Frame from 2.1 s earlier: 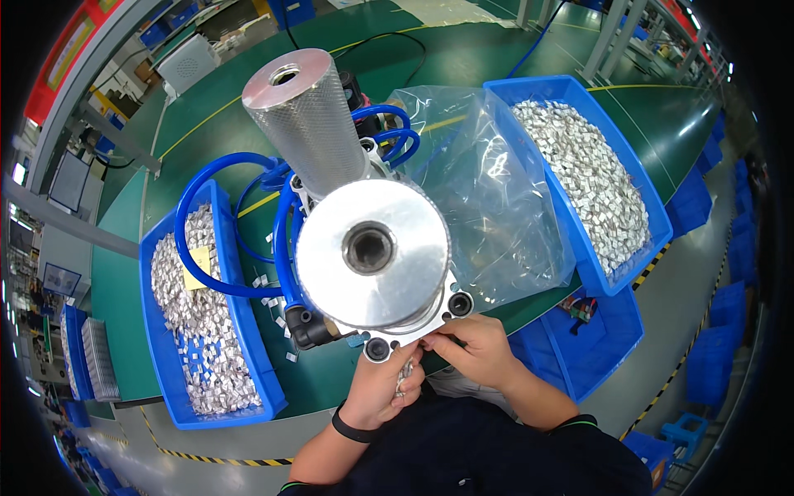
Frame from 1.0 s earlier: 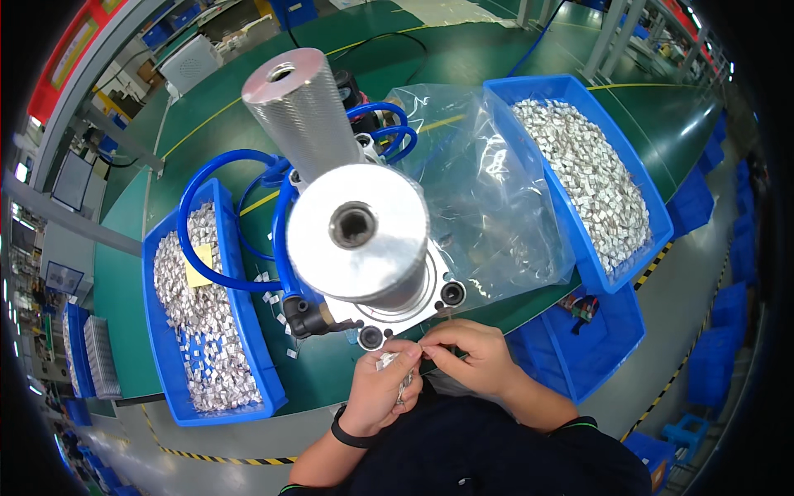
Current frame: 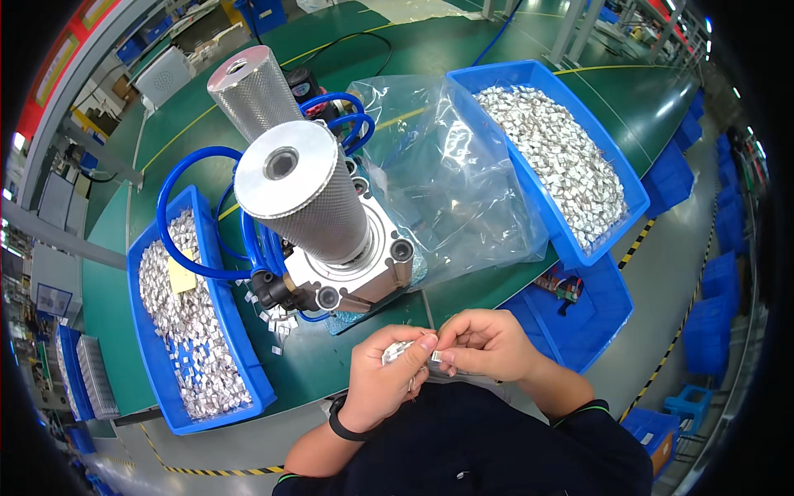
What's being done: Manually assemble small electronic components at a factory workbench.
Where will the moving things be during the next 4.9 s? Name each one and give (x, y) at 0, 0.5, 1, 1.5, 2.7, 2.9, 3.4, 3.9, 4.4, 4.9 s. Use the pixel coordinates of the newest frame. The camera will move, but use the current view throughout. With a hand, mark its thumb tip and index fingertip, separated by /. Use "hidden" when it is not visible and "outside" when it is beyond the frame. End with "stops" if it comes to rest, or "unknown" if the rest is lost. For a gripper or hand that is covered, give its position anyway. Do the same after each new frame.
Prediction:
handful of small white components: (396, 353) (405, 343) (385, 343) (380, 352) (385, 358) (375, 356) (392, 354) (397, 353) (382, 339) (378, 342)
left hand: (427, 342)/(433, 338) (433, 336)/(440, 330) (410, 336)/(417, 334) (393, 329)/(400, 343) (386, 322)/(392, 339) (394, 339)/(400, 346) (416, 345)/(425, 343) (424, 351)/(427, 348) (401, 323)/(409, 316) (396, 324)/(402, 327)
right hand: (447, 358)/(440, 348) (476, 323)/(476, 292) (412, 325)/(416, 319) (409, 338)/(404, 320) (407, 326)/(401, 315) (411, 340)/(403, 329) (486, 320)/(487, 301) (410, 345)/(409, 335) (423, 323)/(417, 316) (421, 336)/(414, 326)

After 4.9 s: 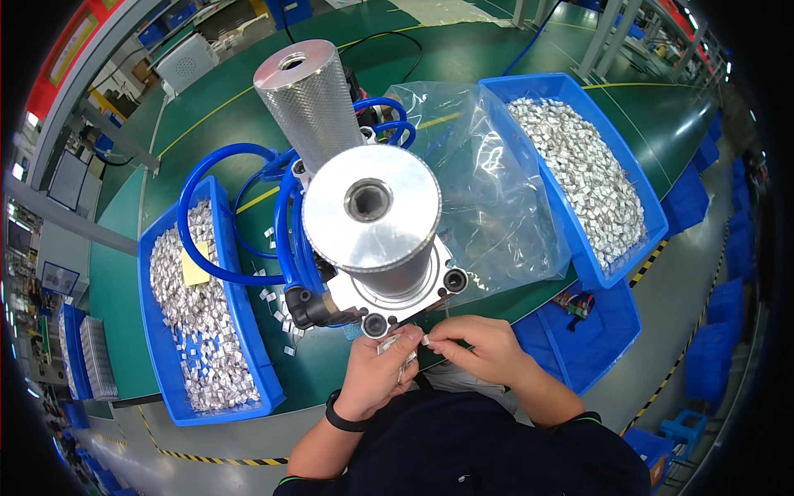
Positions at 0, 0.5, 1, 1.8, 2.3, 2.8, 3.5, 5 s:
handful of small white components: (395, 350) (400, 362) (400, 363) (384, 358) (407, 356) (411, 351) (396, 349) (386, 357)
left hand: (414, 332)/(419, 336) (406, 330)/(417, 333) (404, 328)/(414, 336) (403, 340)/(412, 337) (436, 351)/(442, 337) (439, 349)/(445, 335) (414, 327)/(423, 325) (403, 338)/(410, 332)
right hand: (439, 346)/(432, 336) (442, 348)/(435, 338) (431, 326)/(425, 316) (439, 343)/(432, 335) (544, 314)/(543, 292) (438, 353)/(432, 343) (436, 345)/(432, 334) (441, 351)/(439, 342)

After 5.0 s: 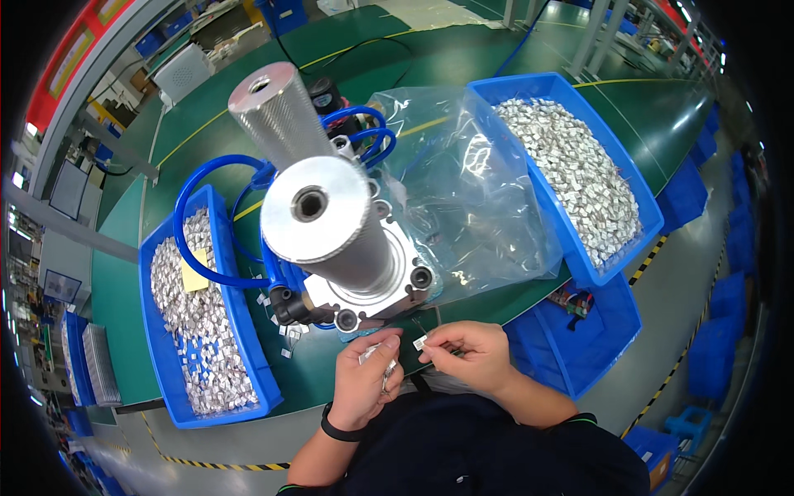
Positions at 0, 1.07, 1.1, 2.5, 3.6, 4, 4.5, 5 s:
handful of small white components: (377, 358) (391, 345) (388, 345) (372, 356) (393, 353) (381, 357) (386, 356) (384, 362)
small white component: hidden hidden hidden hidden hidden (406, 338) (407, 332) (427, 344)
left hand: (392, 339)/(400, 333) (417, 340)/(423, 328) (415, 337)/(422, 326) (388, 339)/(390, 343) (410, 347)/(416, 329) (394, 337)/(399, 341) stops
right hand: (430, 351)/(428, 343) (423, 333)/(420, 327) (426, 329)/(422, 323) (413, 328)/(409, 320) (416, 332)/(414, 332) (417, 336)/(417, 331) (417, 335)/(412, 325) (415, 327)/(409, 318)

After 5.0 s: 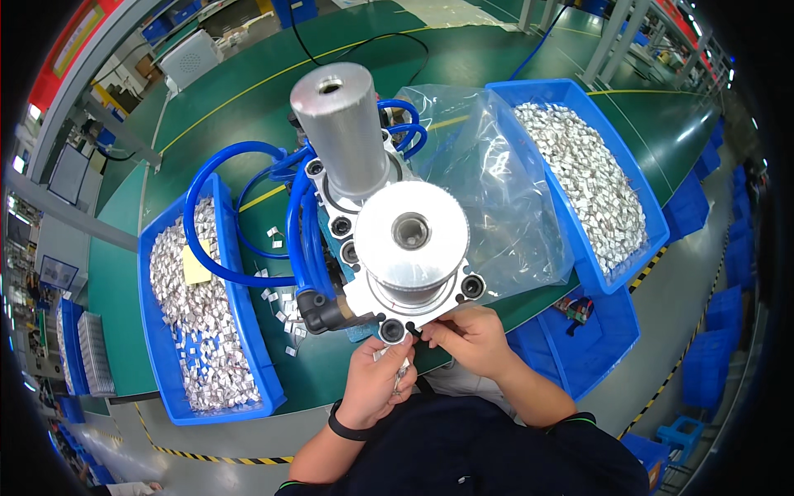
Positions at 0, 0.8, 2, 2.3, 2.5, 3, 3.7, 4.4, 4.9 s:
handful of small white components: (396, 363) (406, 364) (401, 364) (407, 369) (410, 361) (404, 366) (398, 369) (408, 380) (402, 383)
small white component: (442, 347) (479, 368) hidden hidden hidden hidden hidden hidden hidden
left hand: (404, 336)/(410, 343) (431, 354)/(435, 346) (422, 350)/(427, 345) (417, 336)/(431, 332) (422, 333)/(431, 327) (403, 333)/(415, 332) (401, 331)/(412, 332) (427, 363)/(433, 341) (427, 374)/(433, 366)
right hand: (429, 329)/(424, 320) (490, 369)/(481, 362) (446, 347)/(448, 336) (438, 343)/(438, 331) (443, 336)/(442, 326) (446, 327)/(442, 317) (444, 329)/(441, 318) (489, 367)/(484, 345) (426, 376)/(420, 370)

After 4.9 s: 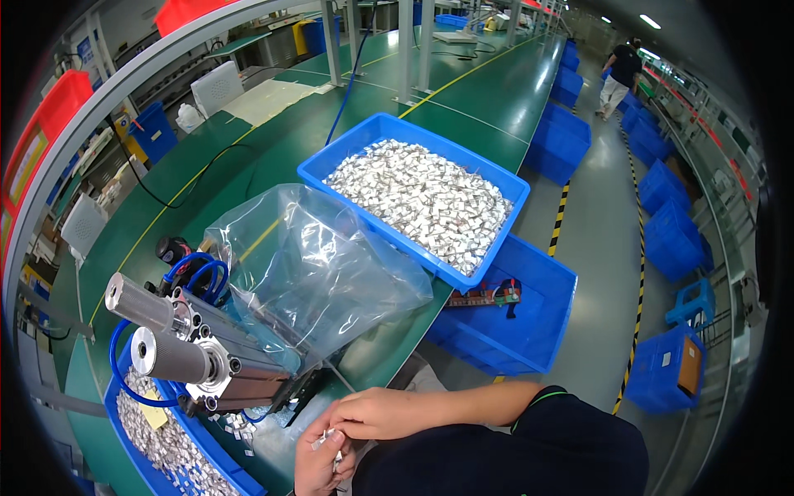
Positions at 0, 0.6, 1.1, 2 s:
handful of small white components: (329, 444) (322, 429) stops
small white component: hidden (336, 405) (330, 384) (332, 387)
left hand: (342, 429)/(350, 421) (325, 412)/(334, 403) stops
right hand: (344, 430)/(341, 428) (348, 403)/(338, 402) (343, 387)/(334, 383) (347, 389)/(336, 387)

